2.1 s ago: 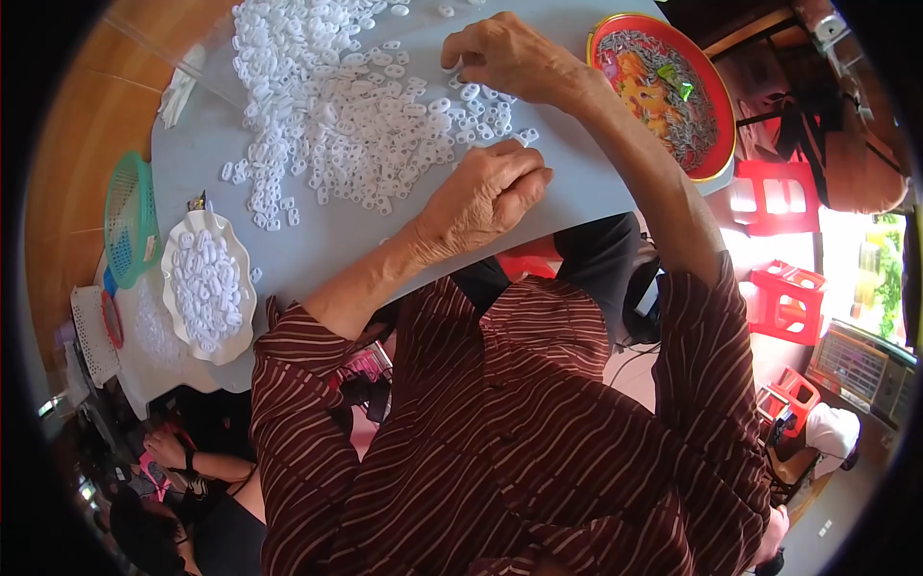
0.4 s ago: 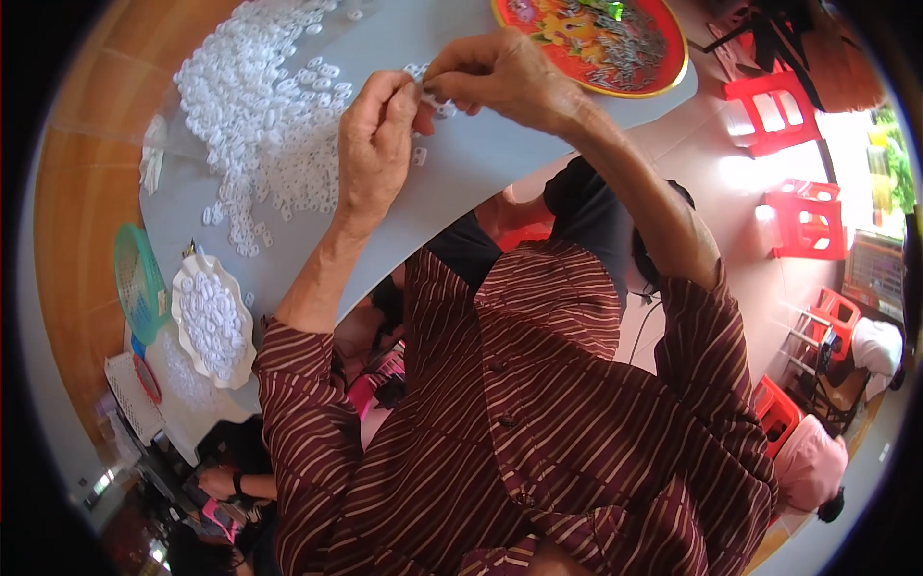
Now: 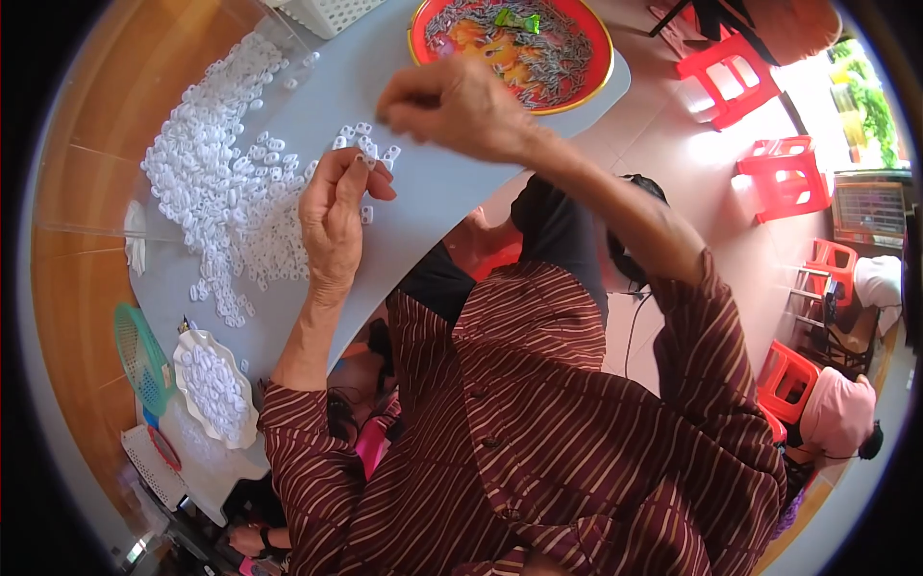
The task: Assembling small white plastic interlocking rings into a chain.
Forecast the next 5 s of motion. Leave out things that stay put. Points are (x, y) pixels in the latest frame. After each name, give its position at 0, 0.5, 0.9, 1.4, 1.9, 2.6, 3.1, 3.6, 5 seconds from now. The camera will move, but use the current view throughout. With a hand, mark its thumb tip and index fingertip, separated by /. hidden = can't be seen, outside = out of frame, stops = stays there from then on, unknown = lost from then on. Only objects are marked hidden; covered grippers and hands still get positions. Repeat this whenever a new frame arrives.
white plastic two-hole base piece: (366, 161) (380, 173) (380, 174) (381, 177) (382, 170) (356, 185) (379, 166) (381, 165) (375, 160)
left hand: (355, 162)/(372, 163) (372, 176)/(381, 171) (373, 175)/(382, 173) (375, 177)/(384, 177) (359, 180)/(368, 177) (354, 185)/(365, 185) (371, 169)/(379, 166) stops
right hand: (397, 109)/(390, 104) (476, 37)/(474, 32) (493, 56)/(494, 49) (491, 57)/(490, 50) (447, 71)/(454, 49) (380, 165)/(373, 161) (383, 147)/(375, 128) (386, 146)/(379, 128) (380, 150)/(385, 153)

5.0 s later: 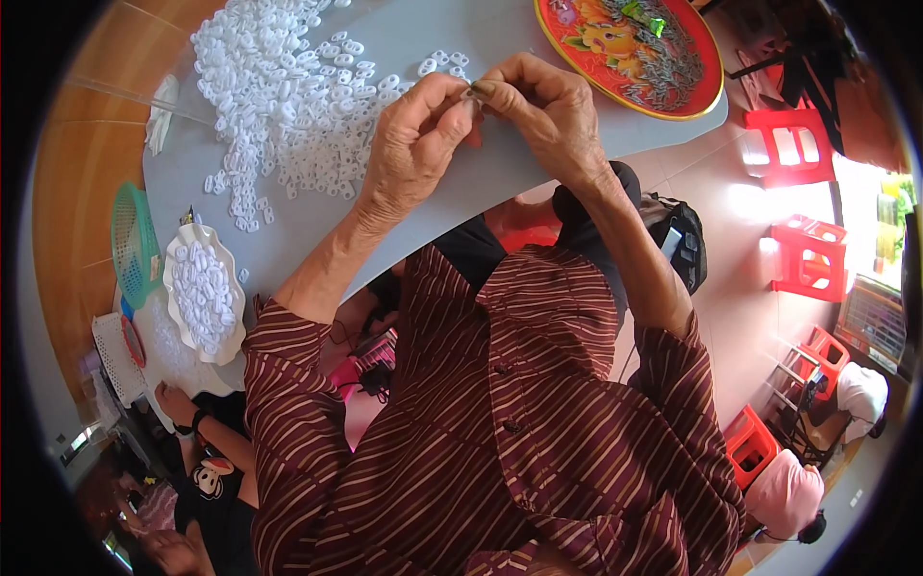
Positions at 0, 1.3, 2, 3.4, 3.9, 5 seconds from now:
white plastic two-hole base piece: (472, 95) (485, 104) (492, 92) (478, 106) (480, 105) (485, 98)
white oval plastic cover piece: hidden (417, 60) (460, 55) (479, 84) (478, 94) (486, 96)
left hand: (467, 104)/(470, 102) (422, 65)/(406, 62) (446, 55)/(454, 56) (466, 78)/(461, 84) (460, 88)/(455, 94) (474, 98)/(467, 107)
right hand: (483, 87)/(483, 93) (490, 91)/(491, 94) (502, 82)/(489, 84) (488, 100)/(489, 72) (470, 120)/(482, 88) (491, 101)/(488, 92)

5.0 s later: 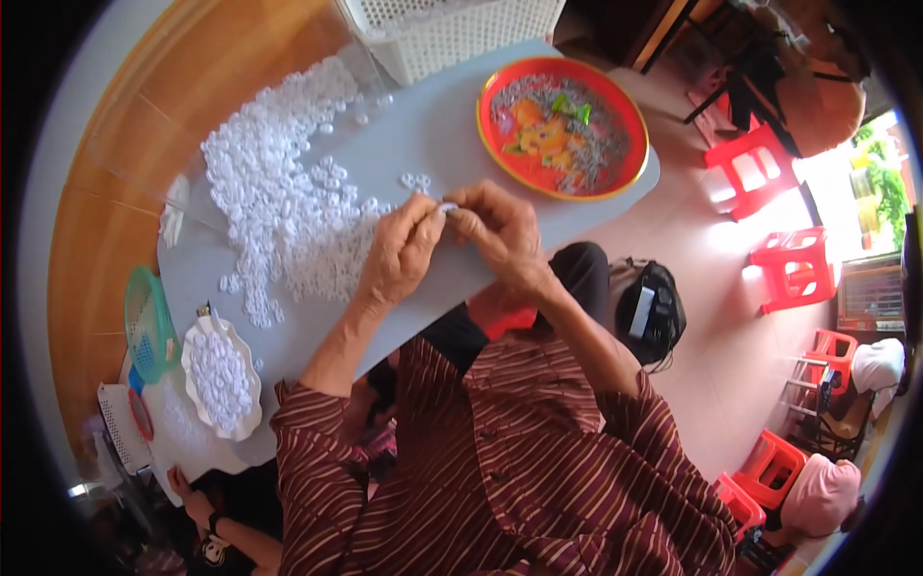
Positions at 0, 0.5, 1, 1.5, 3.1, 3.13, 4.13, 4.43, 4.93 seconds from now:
left hand: (438, 211)/(434, 218) (422, 191)/(429, 213) (425, 192)/(432, 214) (426, 191)/(436, 212) (419, 192)/(418, 220) (420, 192)/(418, 219) (417, 199)/(420, 218) (414, 200)/(418, 221) (425, 198)/(428, 214)
right hand: (452, 211)/(449, 202) (424, 6)/(420, 13) (351, 156)/(340, 159) (367, 161)/(363, 156) (546, 123)/(545, 115) (542, 129)/(541, 122) (583, 147)/(589, 131) (567, 136)/(564, 120) (559, 129)/(561, 122)

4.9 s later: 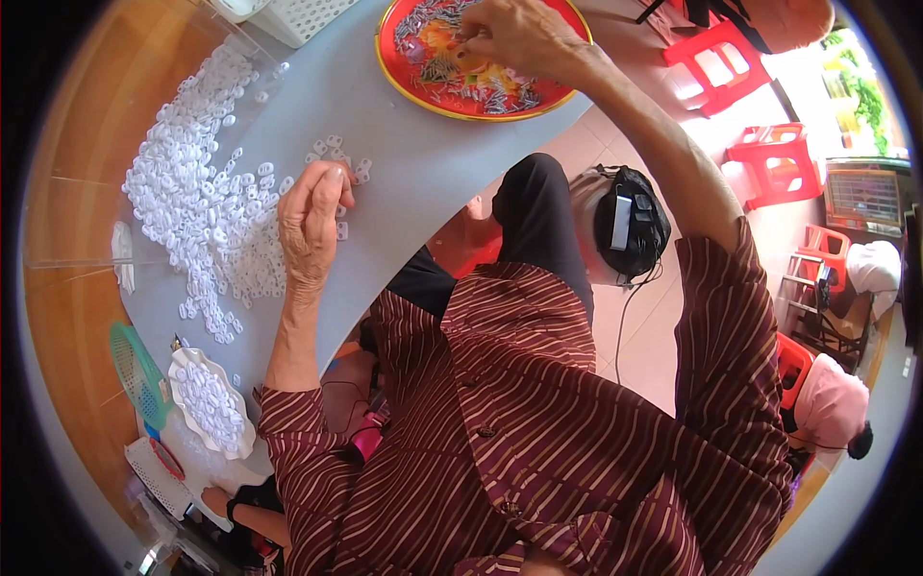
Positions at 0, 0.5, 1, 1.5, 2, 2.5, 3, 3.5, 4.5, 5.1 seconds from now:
white plastic two-hole base piece: hidden hidden hidden hidden hidden (313, 157) (326, 155) (351, 161) (360, 161) (364, 160)
small metal pins: hidden hidden hidden hidden (364, 159) (365, 165) (349, 141) (350, 148) (360, 148) (358, 151)
left hand: (333, 168)/(345, 181) (332, 171)/(343, 190) (333, 171)/(345, 188) (345, 167)/(358, 178) (252, 152)/(253, 142) (312, 158)/(309, 151) (315, 158)/(324, 152) (345, 166)/(356, 167) (351, 165)/(362, 169) (358, 166)/(365, 170)
right hand: (473, 48)/(475, 40) (484, 34)/(483, 23) (441, 40)/(452, 39) (441, 43)/(444, 27) (378, 160)/(371, 146) (378, 168)/(374, 156) (361, 146)/(352, 133) (360, 145)/(353, 131) (364, 141)/(364, 139) (365, 145)/(360, 124)

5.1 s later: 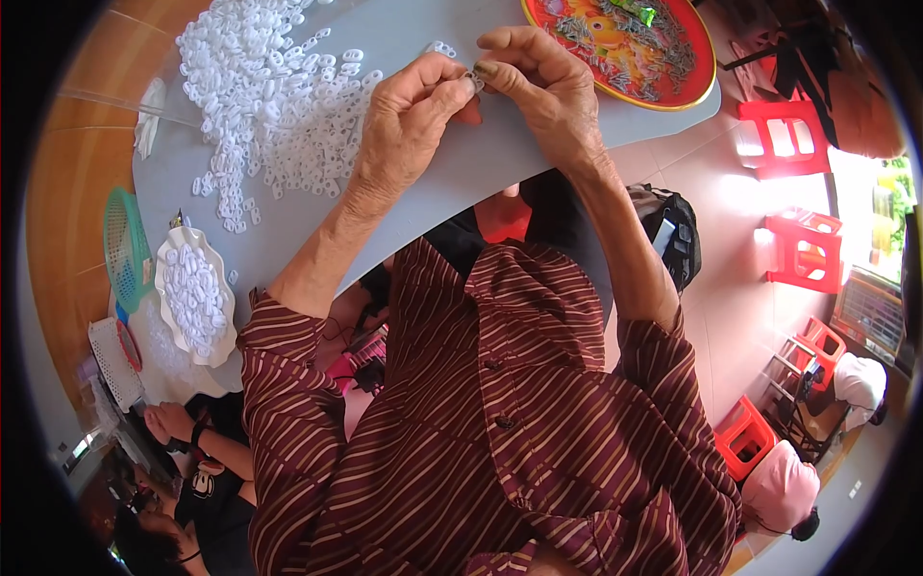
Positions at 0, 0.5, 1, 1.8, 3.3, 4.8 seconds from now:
white plastic two-hole base piece: (475, 82) (470, 77) (474, 77) (473, 71) (455, 89) (467, 81)
left hand: (468, 85)/(470, 93) (465, 84)/(464, 90) (466, 81)/(467, 88) (472, 77)/(478, 76) (447, 56)/(451, 64) (455, 62)/(451, 79)
right hand: (485, 67)/(484, 45) (479, 70)/(479, 68) (485, 54)/(482, 74) (484, 68)/(483, 86) (466, 90)/(468, 59) (464, 91)/(464, 58)

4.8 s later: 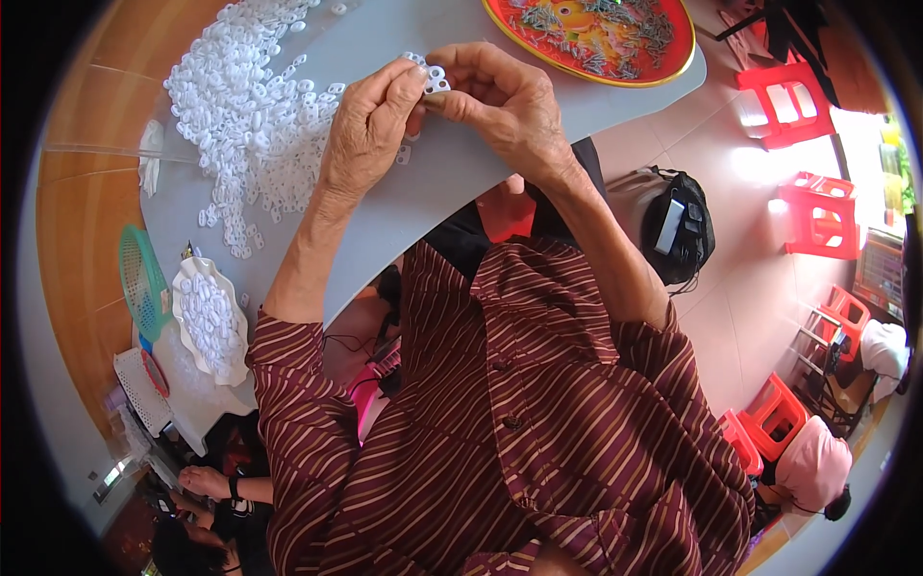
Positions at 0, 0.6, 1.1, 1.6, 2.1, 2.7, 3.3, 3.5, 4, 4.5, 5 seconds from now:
white oval plastic cover piece: (434, 73) (437, 76) (434, 85) (431, 82) (430, 84) (434, 97) (436, 94) (432, 97) (435, 87) (425, 83) (432, 97)
left hand: (425, 70)/(427, 87) (424, 70)/(428, 85) (421, 79)/(421, 91) (417, 78)/(426, 89) (413, 73)/(423, 84) (418, 87)/(423, 87) (410, 81)/(427, 106) (411, 79)/(422, 103) (416, 76)/(426, 98) (402, 72)/(420, 103) (422, 96)/(419, 102)
right hand: (437, 97)/(434, 64) (442, 92)/(440, 61) (439, 106)/(434, 75) (437, 102)/(436, 75) (421, 111)/(429, 74) (424, 118)/(445, 94) (424, 112)/(439, 94) (427, 117)/(431, 87) (434, 102)/(436, 82) (439, 90)/(435, 78) (446, 98)/(441, 92)

